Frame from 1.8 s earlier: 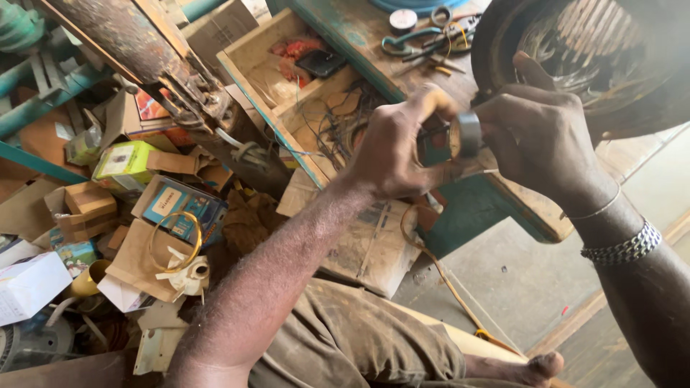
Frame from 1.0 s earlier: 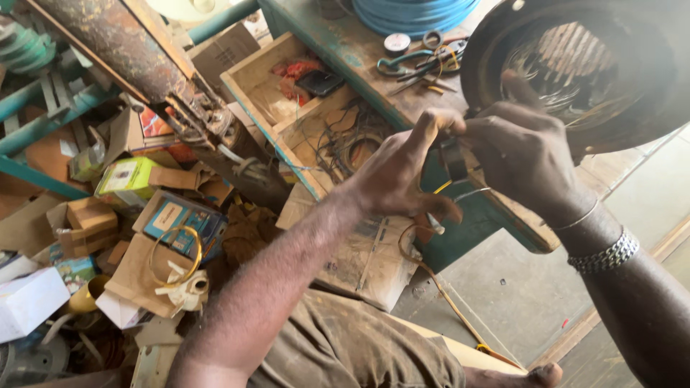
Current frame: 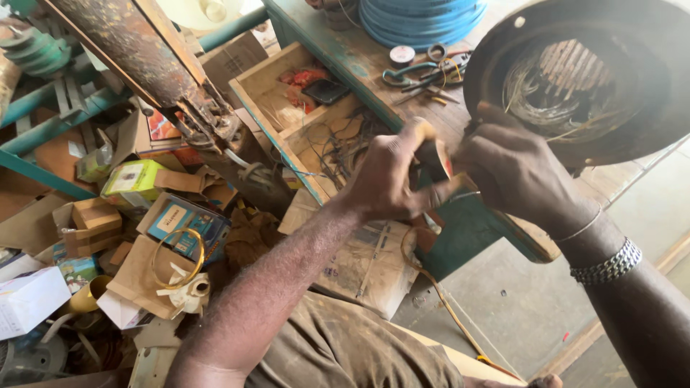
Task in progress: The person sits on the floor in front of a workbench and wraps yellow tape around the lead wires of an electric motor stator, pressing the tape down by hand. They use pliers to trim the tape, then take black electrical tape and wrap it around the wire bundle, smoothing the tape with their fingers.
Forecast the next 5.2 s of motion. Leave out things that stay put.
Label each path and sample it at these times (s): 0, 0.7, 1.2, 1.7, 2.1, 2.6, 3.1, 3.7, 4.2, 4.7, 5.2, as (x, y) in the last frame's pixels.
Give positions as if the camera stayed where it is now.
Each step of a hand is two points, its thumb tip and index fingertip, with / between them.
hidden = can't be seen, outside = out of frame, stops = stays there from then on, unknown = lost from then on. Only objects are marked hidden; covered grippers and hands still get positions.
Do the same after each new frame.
black electrical tape roll: (436, 161) (436, 188) (438, 181) (450, 175) (430, 180) (436, 161) (431, 181) (402, 141) (432, 187) (408, 147) (432, 189)
bundle of coloured motor lead wires: (441, 189) (430, 195) (437, 197) (435, 194) (435, 197) (430, 202) (433, 194) (427, 188) (446, 185) (431, 197) (423, 200)
left hand: (457, 179)/(434, 143) (455, 209)/(452, 157) (445, 148)/(433, 128) (458, 192)/(436, 154) (436, 148)/(417, 134) (453, 178)/(431, 151) (439, 156)/(426, 131) (437, 148)/(409, 156) (442, 216)/(437, 157) (432, 144)/(411, 143) (445, 224)/(434, 154)
right hand: (459, 159)/(465, 157) (463, 161)/(461, 162) (456, 170)/(447, 166) (461, 172)/(461, 165) (451, 173)/(451, 167) (459, 170)/(459, 165) (448, 174)/(440, 160) (440, 176)/(439, 163) (451, 164)/(446, 163) (429, 179)/(439, 172) (449, 164)/(448, 161)

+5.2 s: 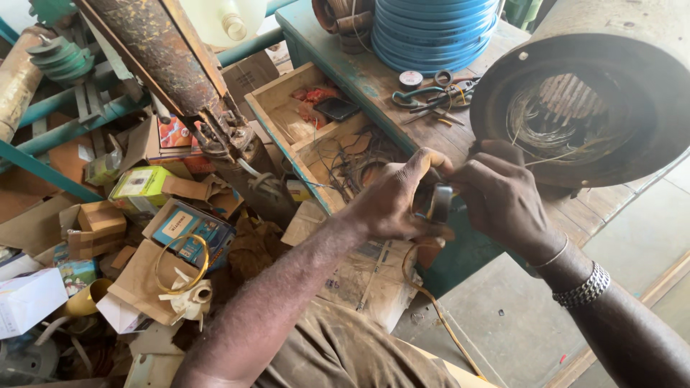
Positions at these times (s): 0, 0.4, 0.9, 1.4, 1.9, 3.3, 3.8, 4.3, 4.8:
black electrical tape roll: (440, 204) (415, 164) (455, 192) (432, 192) (451, 203) (412, 160) (419, 183) (413, 163) (445, 193)
bundle of coloured motor lead wires: (430, 214) (433, 209) (434, 201) (432, 207) (440, 211) (432, 194) (443, 191) (443, 184) (428, 193)
left hand: (451, 238)/(442, 171) (442, 163)/(412, 154) (462, 212)/(446, 168) (442, 168)/(428, 143) (445, 194)/(461, 171) (450, 171)/(430, 164) (442, 212)/(433, 154) (433, 180)/(424, 153) (438, 216)/(432, 158)
right hand: (455, 182)/(455, 179) (441, 196)/(446, 189) (468, 170)/(467, 166) (458, 172)/(461, 173) (466, 189)/(470, 178) (461, 184)/(452, 178) (452, 183)/(455, 180) (458, 179)/(468, 174) (462, 181)/(468, 175)

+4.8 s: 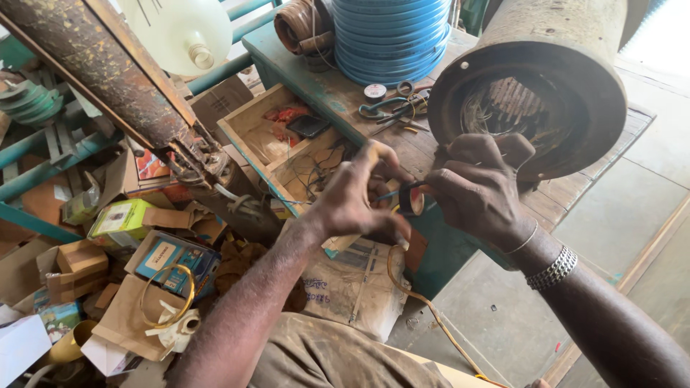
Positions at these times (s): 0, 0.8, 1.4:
black electrical tape roll: (411, 199) (419, 214) (391, 175)
bundle of coloured motor lead wires: (395, 200) (404, 218) (409, 198)
left hand: (407, 222)/(396, 167) (432, 244)/(418, 180) (406, 179)/(408, 184)

